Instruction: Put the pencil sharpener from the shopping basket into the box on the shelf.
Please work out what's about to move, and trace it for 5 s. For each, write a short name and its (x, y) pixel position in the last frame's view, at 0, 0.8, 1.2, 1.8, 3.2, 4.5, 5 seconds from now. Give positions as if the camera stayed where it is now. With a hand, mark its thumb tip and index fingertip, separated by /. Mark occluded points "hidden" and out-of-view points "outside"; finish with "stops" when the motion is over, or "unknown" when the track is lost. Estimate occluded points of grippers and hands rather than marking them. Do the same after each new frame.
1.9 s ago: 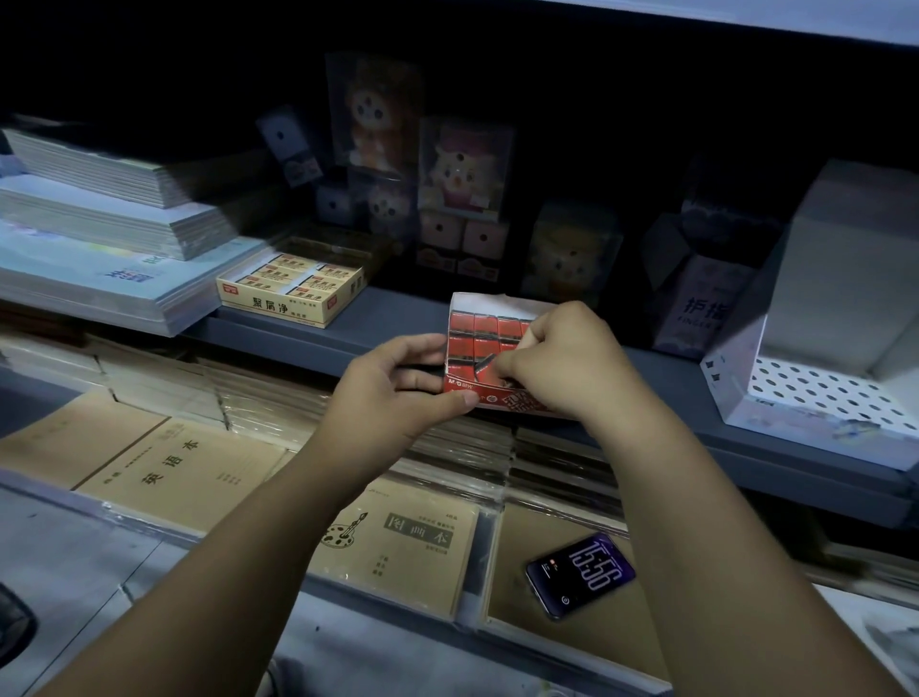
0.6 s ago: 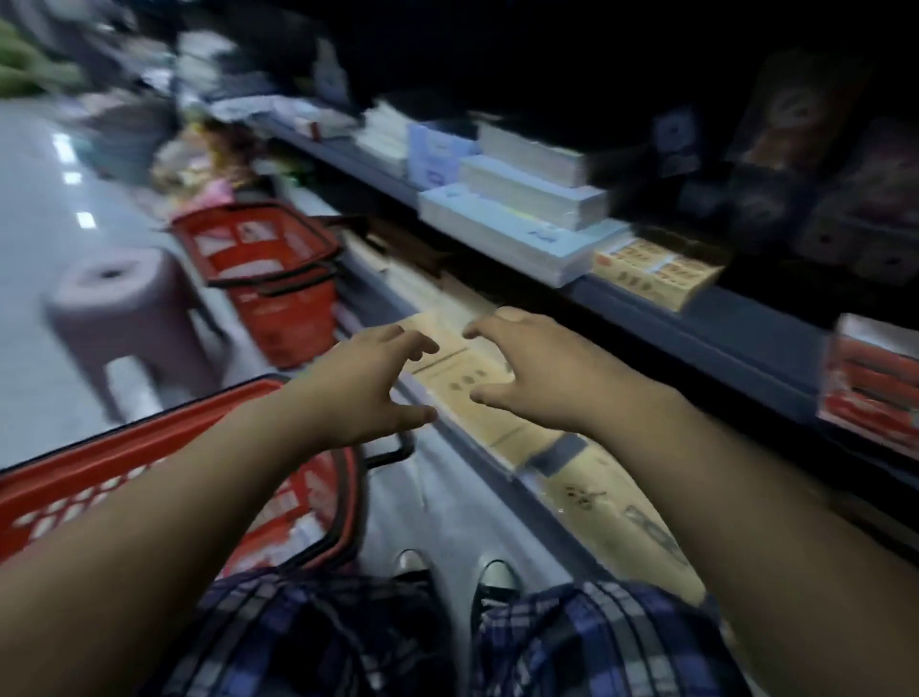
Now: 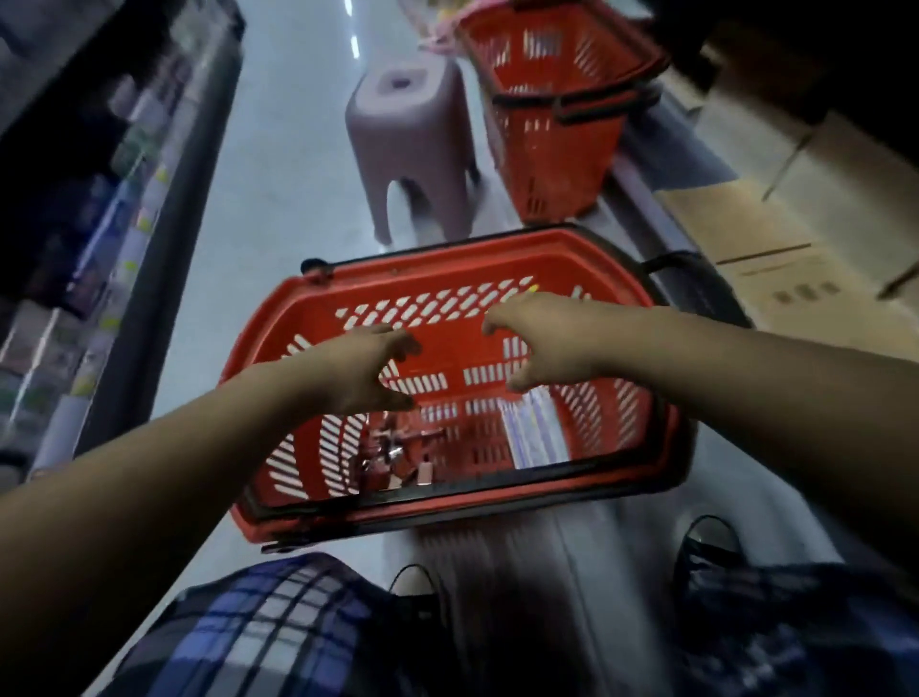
bunch of small red erasers: (399, 451) (396, 456) (396, 474) (399, 479) (403, 492) (409, 471) (413, 473)
left hand: (410, 407)/(412, 351) (400, 467)/(385, 422) (379, 509)/(373, 443) (388, 523)/(385, 496) (421, 513)/(406, 506) (420, 478)/(398, 455) (426, 477)/(402, 455)
right hand: (508, 388)/(489, 327) (418, 480)/(404, 443) (413, 493)/(392, 445) (407, 498)/(400, 433) (405, 491)/(398, 476) (401, 456)/(402, 448) (399, 454)/(404, 447)

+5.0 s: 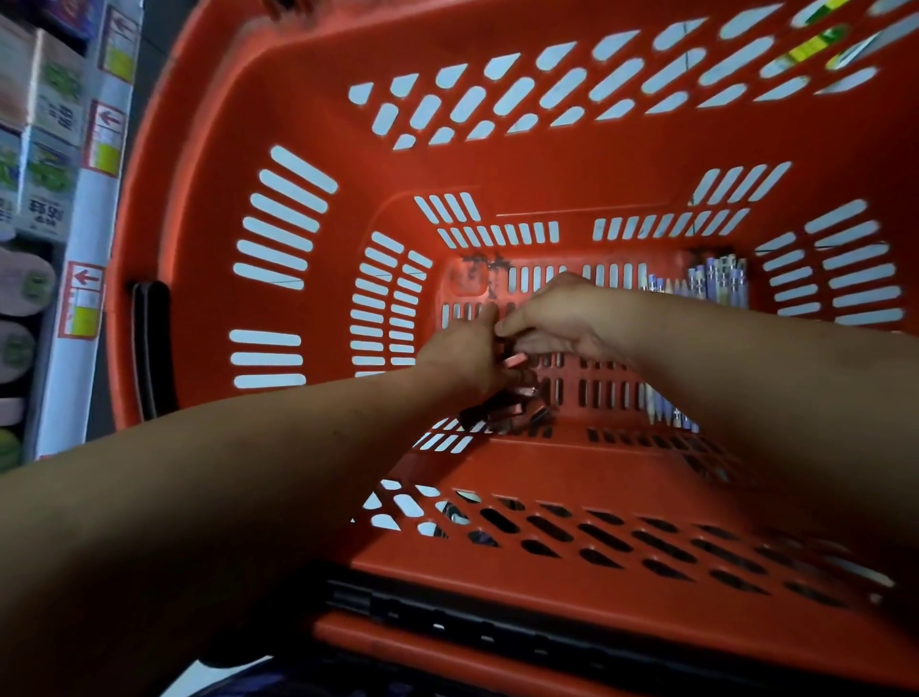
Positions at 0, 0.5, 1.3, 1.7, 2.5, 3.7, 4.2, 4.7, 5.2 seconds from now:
bunch of small red erasers: (510, 359) (502, 335) (499, 241) (564, 100) hidden hidden hidden hidden hidden
left hand: (527, 370)/(497, 331) (512, 357)/(509, 330) (480, 279)/(481, 265) (524, 194)/(531, 166) unknown
right hand: (494, 334)/(502, 322) (554, 297)/(552, 298) (585, 269)/(575, 224) (746, 226)/(752, 70) unknown

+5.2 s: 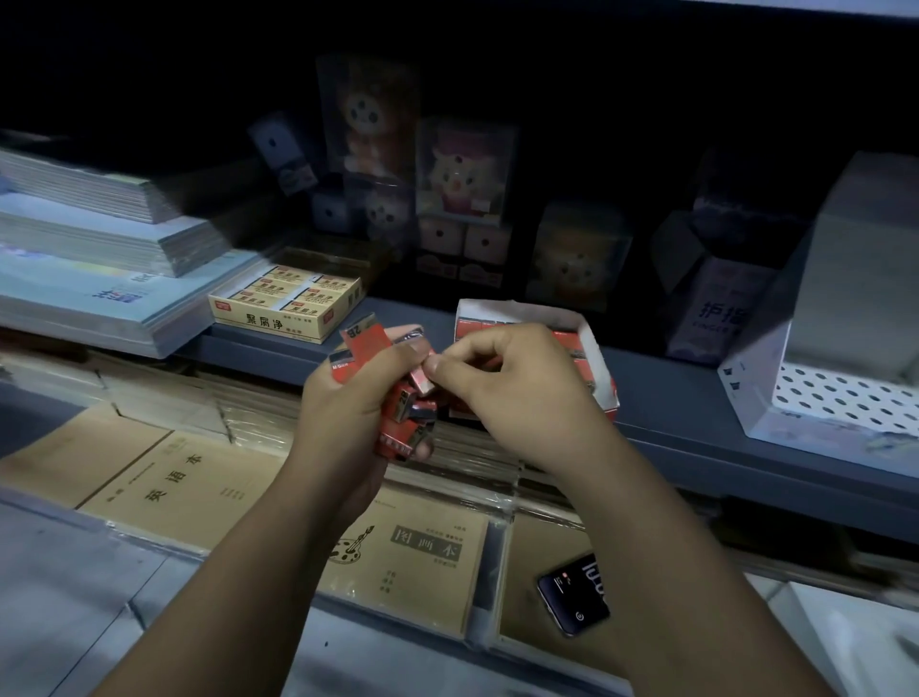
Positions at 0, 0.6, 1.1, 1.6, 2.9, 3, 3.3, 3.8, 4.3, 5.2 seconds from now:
bunch of small red erasers: (393, 388) (391, 385) (383, 383) (373, 393) (395, 400) (394, 400) (395, 400) (394, 396) (390, 378) (396, 389)
small red eraser: (422, 374) (565, 388) hidden hidden (561, 397) (561, 397) (561, 397) hidden hidden hidden
small red eraser: hidden hidden hidden (408, 376) (590, 382) (590, 390) (590, 398) hidden hidden hidden
small red eraser: hidden hidden hidden hidden hidden hidden hidden hidden (415, 341) (471, 329)
left hand: (424, 347)/(424, 344) (411, 341)/(416, 347) (399, 335)/(402, 341) (393, 339)/(429, 353) (402, 347)/(401, 352) (402, 348)/(402, 353) (407, 349)/(406, 357) (411, 331)/(408, 347) (412, 307)/(431, 326) (387, 346)/(428, 342)
right hand: (428, 353)/(433, 385) (572, 375)/(585, 389) (536, 347)/(527, 360) (407, 390)/(396, 348) (588, 385)/(592, 371) (586, 385)/(582, 373) (587, 385)/(577, 392) (538, 352)/(507, 351) (420, 313)/(395, 303) (480, 325)/(473, 317)

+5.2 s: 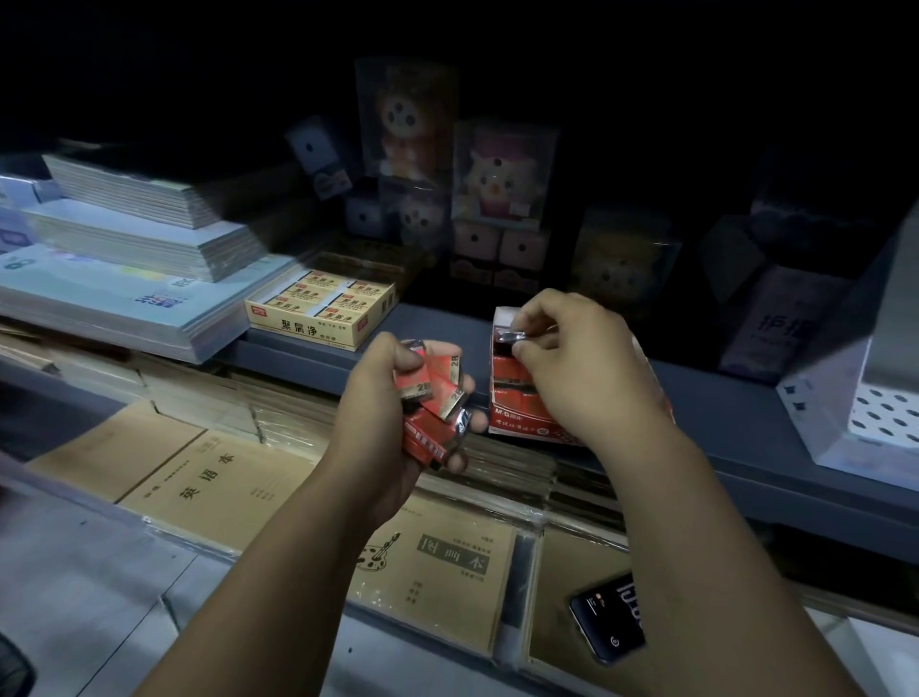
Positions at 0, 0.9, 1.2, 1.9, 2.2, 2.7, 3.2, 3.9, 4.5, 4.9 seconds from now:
small red eraser: hidden (446, 336) (468, 331) (539, 341) stops
small red eraser: hidden hidden hidden hidden hidden hidden (467, 352) (563, 337) stops
small red eraser: hidden hidden hidden hidden hidden hidden hidden hidden (439, 363) (505, 314)
left hand: (424, 357)/(466, 353) (456, 337)/(459, 340) (466, 343)/(475, 345) (452, 360)/(465, 349) (452, 365)/(468, 353) (444, 362)/(467, 345) (472, 357)/(469, 339) (433, 330)/(461, 345) (439, 327)/(454, 334) (438, 320)/(447, 331)
right hand: (520, 335)/(513, 327) (457, 348)/(453, 322) (464, 354)/(465, 306) (552, 329)/(556, 297) (536, 335)/(538, 343) (545, 334)/(539, 346) (484, 347)/(483, 339) (572, 320)/(581, 339) (452, 365)/(453, 348) (510, 323)/(523, 314)

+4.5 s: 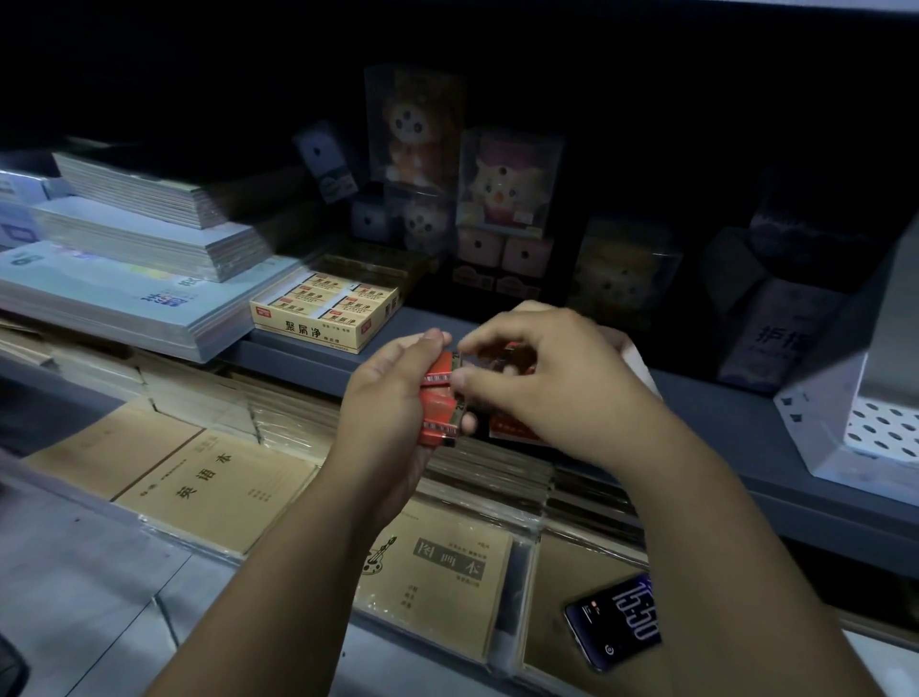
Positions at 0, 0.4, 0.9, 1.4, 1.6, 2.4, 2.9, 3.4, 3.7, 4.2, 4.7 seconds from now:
bunch of small red erasers: (438, 402) (441, 403) (444, 405) (443, 408) (442, 406) (417, 403) (428, 399) (436, 401) (438, 400) (442, 392) (442, 393)
small red eraser: (442, 368) (508, 320) (585, 347) (588, 349) (587, 349) hidden hidden (587, 353) stops
small red eraser: hidden hidden hidden hidden hidden (418, 386) (494, 318) (619, 343) (610, 350) (610, 351) (615, 356)
left hand: (443, 332)/(457, 339) (443, 325)/(451, 337) (450, 338)/(454, 340) (449, 345)/(453, 345) (446, 341)/(453, 342) (382, 314)/(436, 333) (424, 346)/(446, 336) (448, 374)/(446, 334) (451, 374)/(447, 334) (458, 362)/(438, 329) (464, 363)/(443, 330)
right hand: (455, 370)/(456, 353) (513, 329)/(526, 321) (572, 348)/(604, 362) (577, 355)/(600, 369) (595, 343)/(606, 347) (427, 396)/(422, 387) (522, 326)/(508, 305) (620, 332)/(627, 323) (619, 345)/(613, 341) (604, 355)/(599, 330) (612, 354)/(603, 336)

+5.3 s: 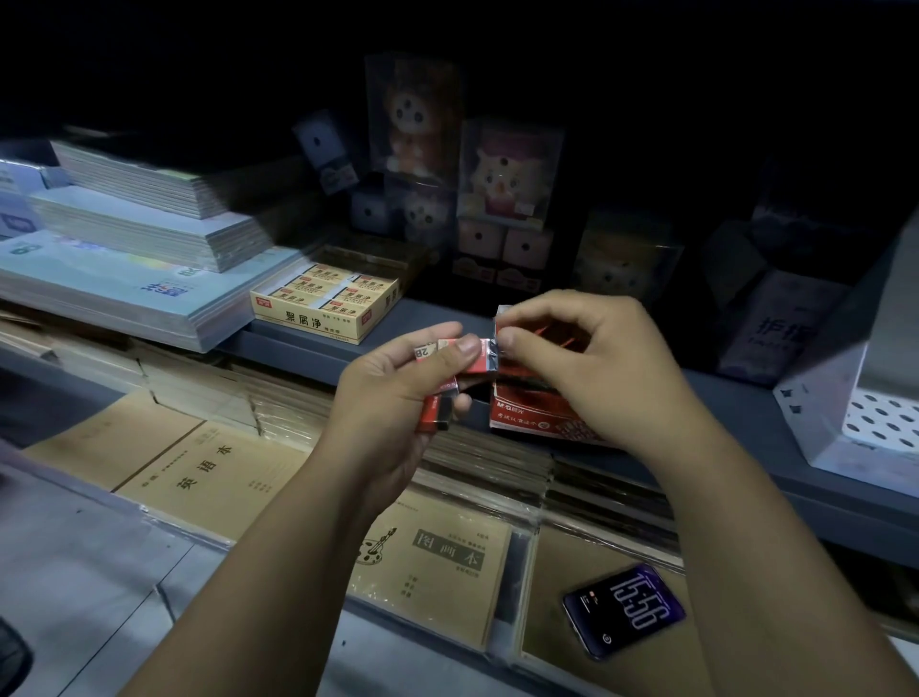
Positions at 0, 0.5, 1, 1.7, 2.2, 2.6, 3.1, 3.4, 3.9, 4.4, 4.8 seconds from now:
bunch of small red erasers: (437, 391) (425, 383) (440, 386) (438, 424) hidden hidden hidden hidden hidden hidden hidden
small red eraser: (474, 355) (522, 341) (511, 361) stops
small red eraser: hidden hidden hidden (471, 358) (532, 320) (539, 362) stops
small red eraser: hidden hidden hidden hidden (429, 415) (435, 386) (489, 361) (507, 360) (569, 362) stops
left hand: (472, 348)/(470, 331) (431, 354)/(455, 340) (462, 346)/(465, 342) (473, 349)/(481, 344) (460, 360)/(473, 330) (424, 408)/(409, 324) (483, 362)/(479, 334) (502, 357)/(496, 335) (511, 377)/(496, 340) (503, 367)/(501, 345) (511, 366)/(504, 338)
right hand: (498, 333)/(493, 326) (548, 326)/(521, 315) (500, 366)/(515, 340) (494, 338)/(490, 340) (550, 317)/(553, 307) (542, 375)/(542, 360) (536, 354)/(530, 349) (513, 354)/(511, 334) (574, 339)/(579, 337) (568, 376)/(580, 373) (624, 359)/(621, 329)

